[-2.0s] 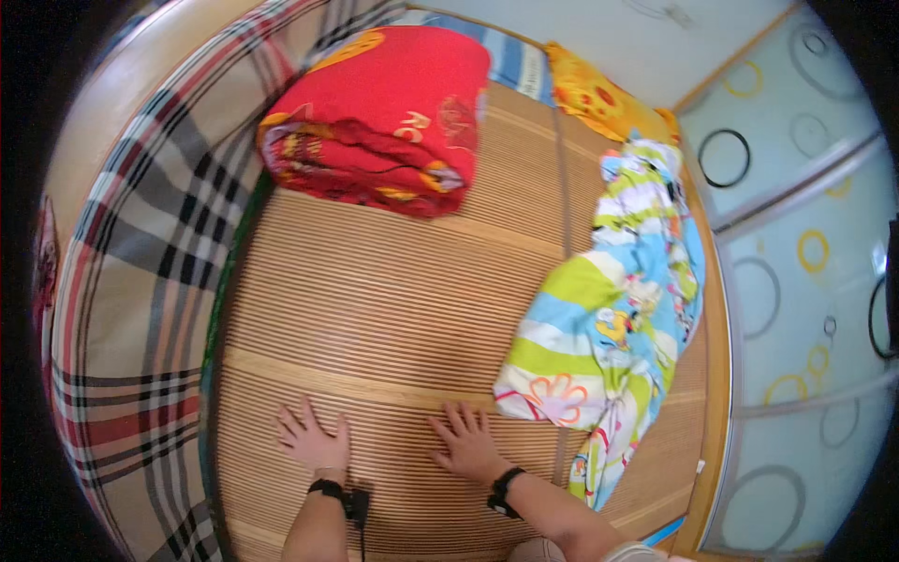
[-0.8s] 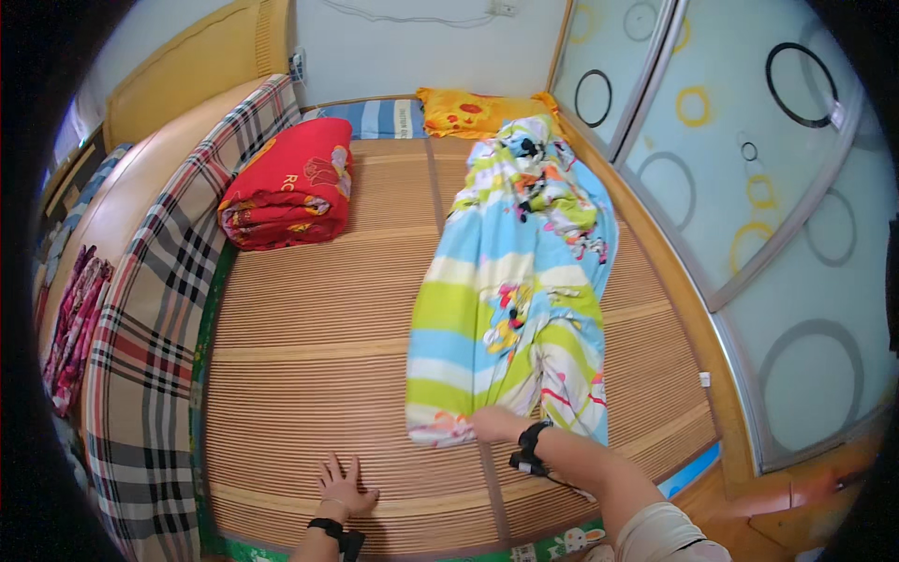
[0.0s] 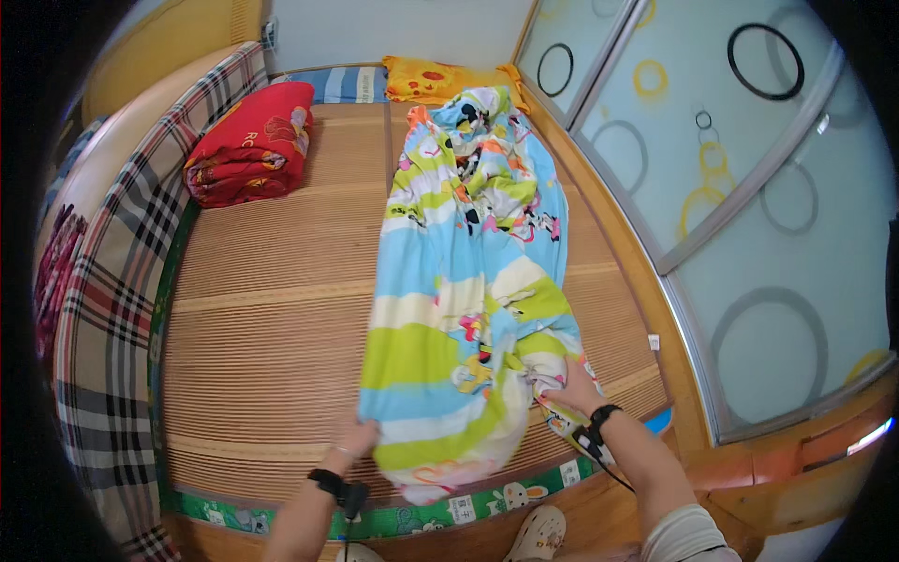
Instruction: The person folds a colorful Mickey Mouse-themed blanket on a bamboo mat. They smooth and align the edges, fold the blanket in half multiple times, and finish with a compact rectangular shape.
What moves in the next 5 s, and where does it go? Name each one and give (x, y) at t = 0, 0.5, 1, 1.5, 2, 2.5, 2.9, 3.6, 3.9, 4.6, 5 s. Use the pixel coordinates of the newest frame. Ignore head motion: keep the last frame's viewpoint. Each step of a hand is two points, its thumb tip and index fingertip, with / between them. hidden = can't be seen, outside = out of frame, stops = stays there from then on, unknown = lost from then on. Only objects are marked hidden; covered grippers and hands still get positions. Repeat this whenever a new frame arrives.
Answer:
colorful striped Mickey Mouse blanket: (466, 281) (430, 282) (411, 300) (382, 276) (378, 267) (382, 291) (376, 283) (371, 293) (374, 313) (375, 312) (387, 301)
left hand: (374, 422)/(372, 421) (285, 383)/(256, 357) (383, 442)/(383, 434) (219, 416)/(207, 403) (363, 436)/(356, 394) (335, 467)/(337, 465) (204, 458)/(189, 439) (406, 377)/(404, 375) (435, 466)/(434, 454) (309, 500)/(269, 489) (240, 395)/(213, 377)
right hand: (544, 393)/(562, 361) (409, 464)/(395, 443) (490, 398)/(490, 388) (464, 393)/(456, 368) (447, 417)/(444, 398) (479, 413)/(482, 385) (476, 401)/(473, 367) (522, 445)/(520, 414) (531, 406)/(526, 369) (523, 442)/(523, 427) (509, 487)/(506, 466)

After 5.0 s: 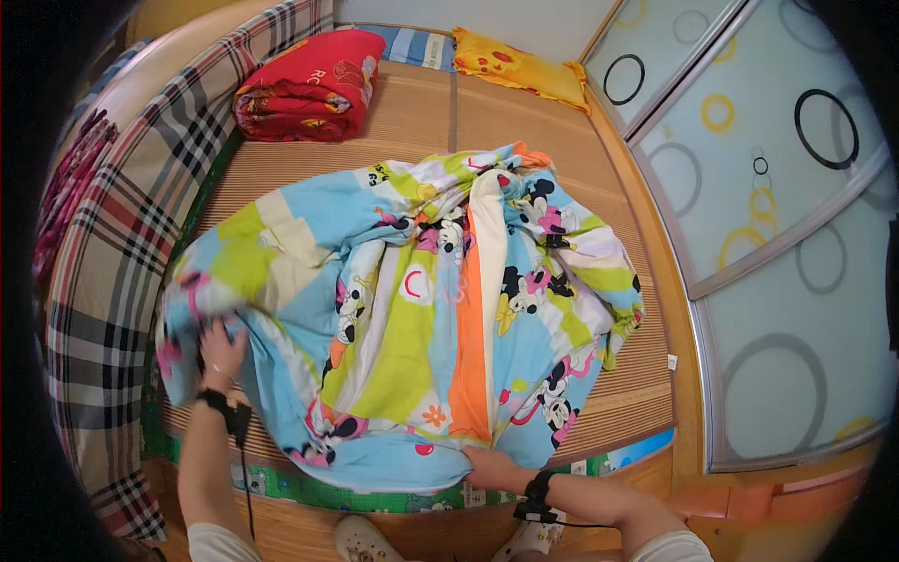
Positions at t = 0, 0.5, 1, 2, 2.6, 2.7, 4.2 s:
colorful striped Mickey Mouse blanket: (414, 309) (411, 294) (451, 277) (426, 305) (470, 320) (472, 318) (392, 313)
left hand: (242, 335)/(218, 311) (403, 453)/(397, 386) (193, 342)/(189, 323) (394, 427)/(402, 379) (437, 415)/(434, 394) (430, 412)/(426, 391) (455, 388)/(455, 374)
right hand: (461, 478)/(462, 459) (443, 412)/(440, 389) (555, 361)/(569, 355) (513, 443)/(512, 427) (628, 401)/(651, 395) (623, 410)/(642, 409) (506, 395)/(510, 344)

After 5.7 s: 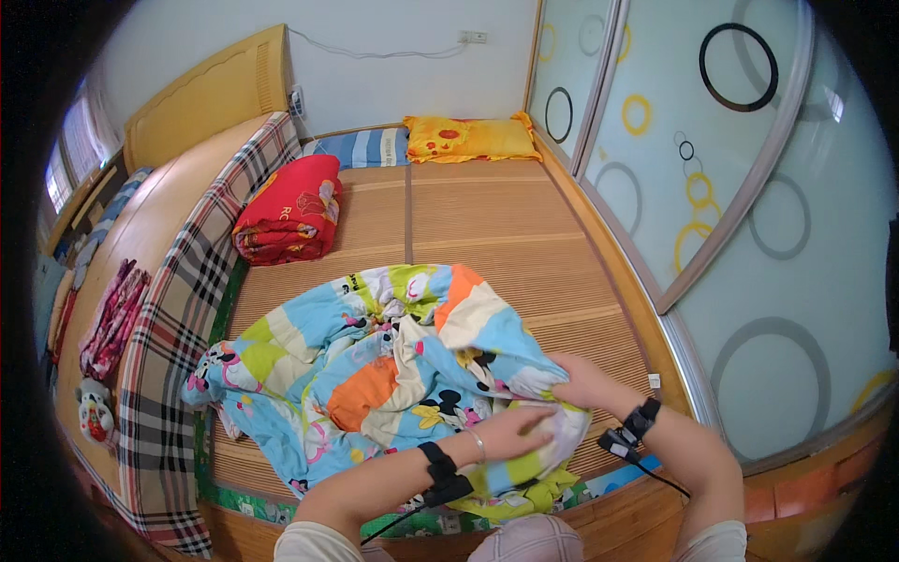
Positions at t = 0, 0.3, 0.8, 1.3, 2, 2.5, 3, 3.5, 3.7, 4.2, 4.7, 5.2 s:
colorful striped Mickey Mouse blanket: (393, 379) (426, 384) (457, 396) (500, 383) (461, 406) (455, 402) (447, 405) (454, 409) (456, 407) (468, 408) (511, 350) (477, 371)
left hand: (544, 430)/(542, 416) (456, 345)/(459, 363) (450, 316)/(464, 321) (387, 312)/(407, 306) (396, 399)/(414, 398) (369, 384)/(393, 378) (356, 392)/(377, 383) (354, 391)/(385, 378) (360, 385)/(392, 374) (409, 402)/(417, 397) (469, 325)/(457, 310) (463, 497)/(455, 472)
right hand: (551, 391)/(536, 367) (604, 437)/(591, 425) (578, 461)/(594, 430) (645, 382)/(647, 367) (596, 439)/(578, 446) (539, 429)/(520, 444) (560, 418)/(542, 417) (566, 420)/(546, 419) (571, 389)/(556, 385) (654, 446)/(643, 436) (625, 292)/(618, 286) (569, 482)/(571, 485)

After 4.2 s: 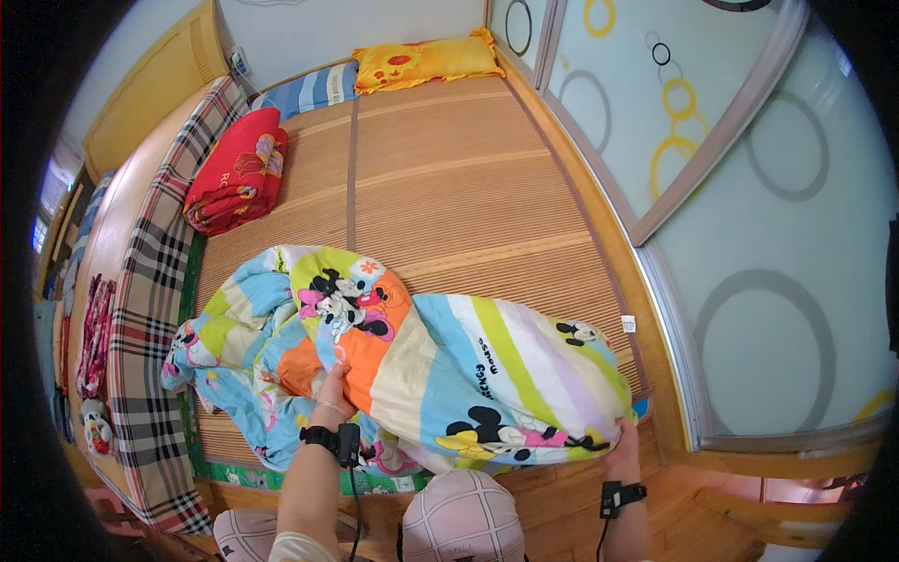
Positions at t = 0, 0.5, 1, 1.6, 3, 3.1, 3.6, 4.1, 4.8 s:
colorful striped Mickey Mouse blanket: (400, 365) (434, 302) (425, 316) (409, 328) (287, 340) (287, 340) (284, 363) (290, 376) (287, 383)
left hand: (345, 361)/(356, 352) (376, 280)/(372, 260) (415, 454)/(410, 425) (484, 417)/(486, 405) (227, 359)/(223, 329) (231, 365)/(230, 338) (281, 459)/(282, 449) (283, 464)/(283, 455) (248, 378)/(256, 378)
right hand: (618, 410)/(608, 395) (578, 225)/(575, 216) (529, 437)/(536, 438) (598, 356)/(599, 352) (299, 390)/(280, 372) (300, 386)/(282, 366) (285, 339)/(274, 307) (276, 356)/(270, 346) (307, 425)/(307, 399)

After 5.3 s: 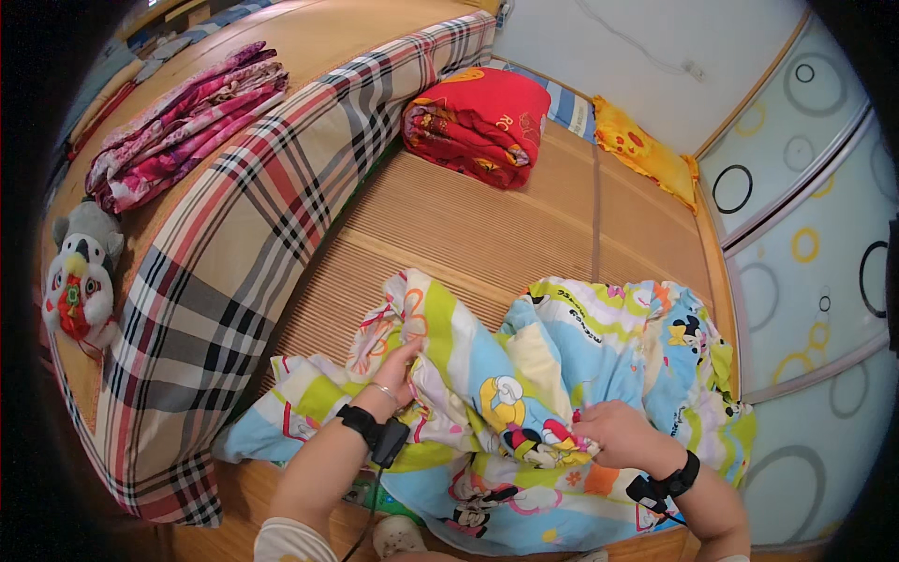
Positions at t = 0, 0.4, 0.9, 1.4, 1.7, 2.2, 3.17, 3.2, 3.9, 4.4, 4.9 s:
colorful striped Mickey Mouse blanket: (520, 407) (522, 409) (511, 344) (508, 355) (513, 356) (510, 357) (520, 366) (519, 367) (522, 377) (506, 379) (531, 356)
left hand: (423, 342)/(436, 340) (431, 350)/(440, 352) (374, 314)/(349, 290) (366, 358)/(338, 347) (381, 352)/(374, 355) (215, 302)/(224, 292) (447, 416)/(457, 382) (448, 416)/(457, 388) (423, 405)/(421, 382) (300, 433)/(306, 441) (269, 349)/(282, 345)
right hand: (594, 451)/(575, 437) (591, 460)/(569, 446) (523, 379)/(522, 343) (497, 438)/(493, 424) (517, 472)/(514, 467) (510, 475)/(498, 447) (552, 447)/(551, 445) (552, 453)/(550, 450) (543, 493)/(547, 483) (490, 500)/(479, 492) (677, 367)/(676, 348)

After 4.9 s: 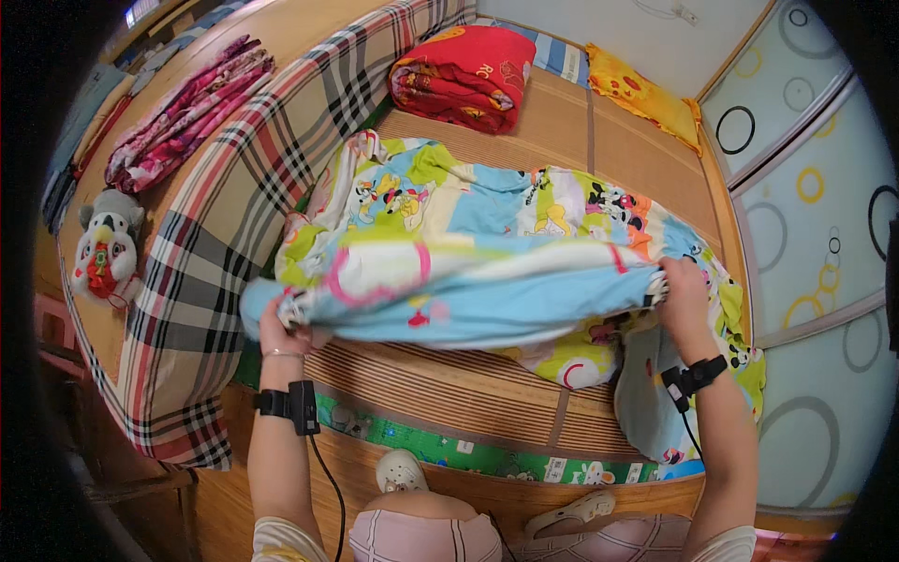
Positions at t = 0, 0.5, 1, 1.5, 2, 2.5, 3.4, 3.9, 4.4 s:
colorful striped Mickey Mouse blanket: (506, 274) (530, 290) (526, 299) (541, 315) (532, 178) (520, 222) (513, 301) (525, 298) (497, 303)
left hand: (275, 293)/(287, 289) (325, 305)/(341, 315) (308, 304)/(329, 301) (250, 395)/(265, 385) (273, 108)/(292, 96) (391, 246)/(386, 262) (366, 353)/(366, 375) (383, 296)/(381, 319) (314, 304)/(295, 296)
right hand: (664, 290)/(661, 269) (572, 424)/(568, 404) (570, 378)/(572, 338) (591, 427)/(584, 418) (704, 188)/(706, 177) (554, 287)/(561, 248) (587, 389)/(593, 377) (653, 272)/(644, 265) (653, 335)/(652, 333)

